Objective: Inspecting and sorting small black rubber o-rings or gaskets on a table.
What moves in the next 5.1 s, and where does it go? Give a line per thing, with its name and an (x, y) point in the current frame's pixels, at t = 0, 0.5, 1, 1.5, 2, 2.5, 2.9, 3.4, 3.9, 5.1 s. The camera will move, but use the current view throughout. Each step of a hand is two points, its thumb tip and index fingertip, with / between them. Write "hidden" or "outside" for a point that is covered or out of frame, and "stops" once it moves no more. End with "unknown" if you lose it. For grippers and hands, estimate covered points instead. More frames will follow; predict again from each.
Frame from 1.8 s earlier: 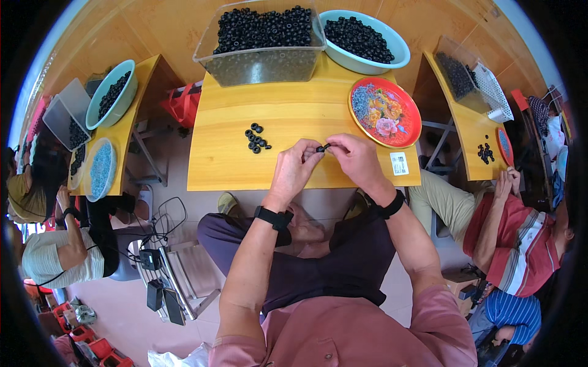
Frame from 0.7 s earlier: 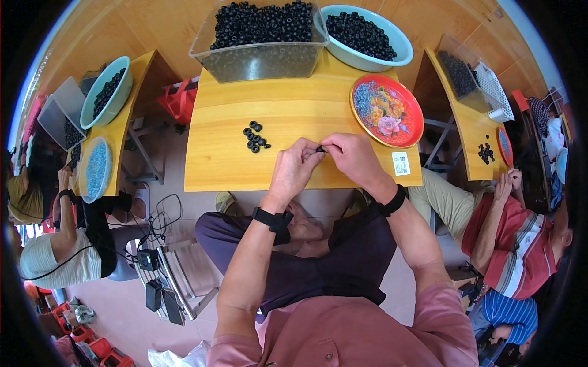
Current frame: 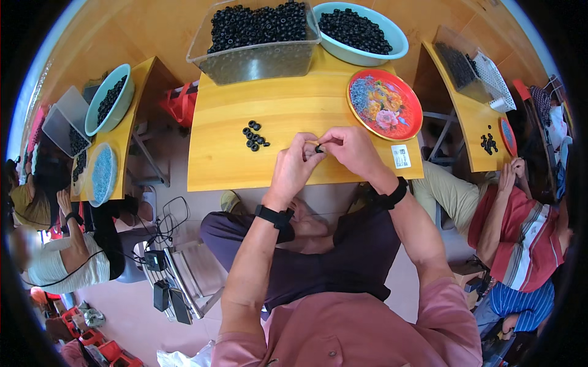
small black rubber ring: (261, 140) (261, 140) (261, 140) (261, 140) (261, 140) (261, 140) (261, 140) (290, 124) (313, 135) (317, 148)
left hand: (322, 153)/(312, 139) (324, 155)/(315, 145) (331, 160)/(320, 151) (329, 162)/(320, 158) (332, 162)/(317, 154) (334, 157)/(323, 158) (333, 157)/(323, 146) (327, 153)/(321, 146) (317, 142)/(309, 133) (319, 153)/(312, 145)
right hand: (326, 146)/(323, 138) (325, 151)/(325, 144) (331, 152)/(330, 151) (327, 156)/(326, 154) (344, 137)/(340, 135) (294, 114)/(291, 112) (269, 137)/(272, 129) (297, 119)/(305, 118) (316, 128)/(316, 138) (344, 125)/(345, 126)

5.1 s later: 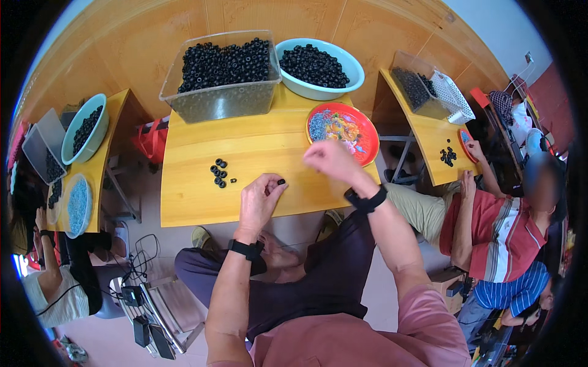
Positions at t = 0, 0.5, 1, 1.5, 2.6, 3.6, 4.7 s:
small black rubber ring: (233, 181) (233, 181) (233, 181) (233, 181) (233, 181) (233, 181) (281, 179)
tiny blue plastic insert: hidden hidden (325, 138) (284, 170) hidden hidden hidden
right hand: (306, 158)/(307, 159) (339, 148)/(340, 147) (329, 138)/(326, 138) (290, 173)/(285, 167) (295, 165)/(295, 165) (283, 166)/(282, 163) (286, 157)/(285, 155)

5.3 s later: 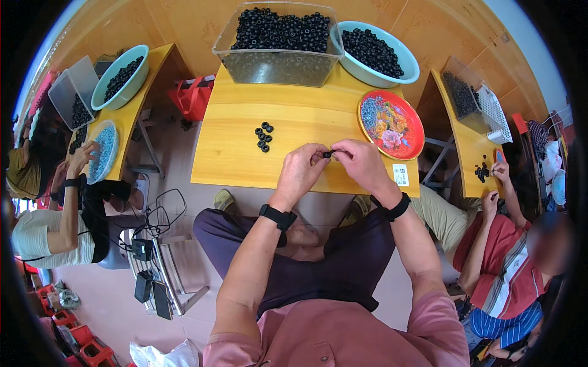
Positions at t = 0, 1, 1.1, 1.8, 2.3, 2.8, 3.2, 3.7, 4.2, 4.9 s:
small black rubber ring: (327, 154) (326, 151) (324, 150) (326, 159) (331, 166) (336, 160) (332, 158) (327, 161) hidden hidden
left hand: (326, 160)/(323, 151) (326, 157)/(319, 152) (325, 156)/(319, 151) (332, 166)/(324, 152) (337, 170)/(326, 162) (336, 165)/(327, 161) (335, 166)/(326, 161) (333, 170)/(325, 155) (335, 166)/(329, 161) (257, 78)/(243, 45)
right hand: (338, 153)/(335, 146) (333, 151)/(328, 147) (332, 151)/(327, 147) (330, 153)/(333, 152) (331, 161)/(333, 160) (336, 156)/(338, 156) (333, 158)/(335, 157) (327, 160)/(328, 156) (391, 55)/(393, 45) (293, 56)/(294, 39)

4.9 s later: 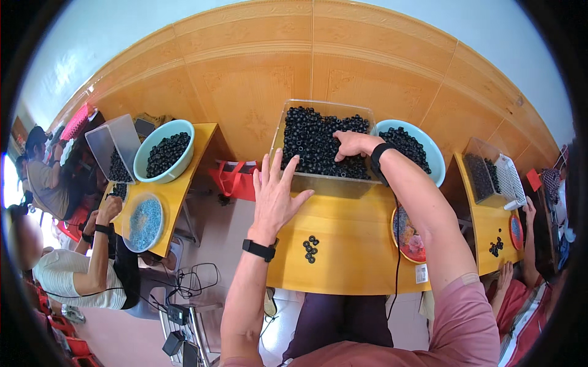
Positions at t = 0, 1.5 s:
left hand: (306, 191)/(295, 159) (339, 263)/(321, 230)

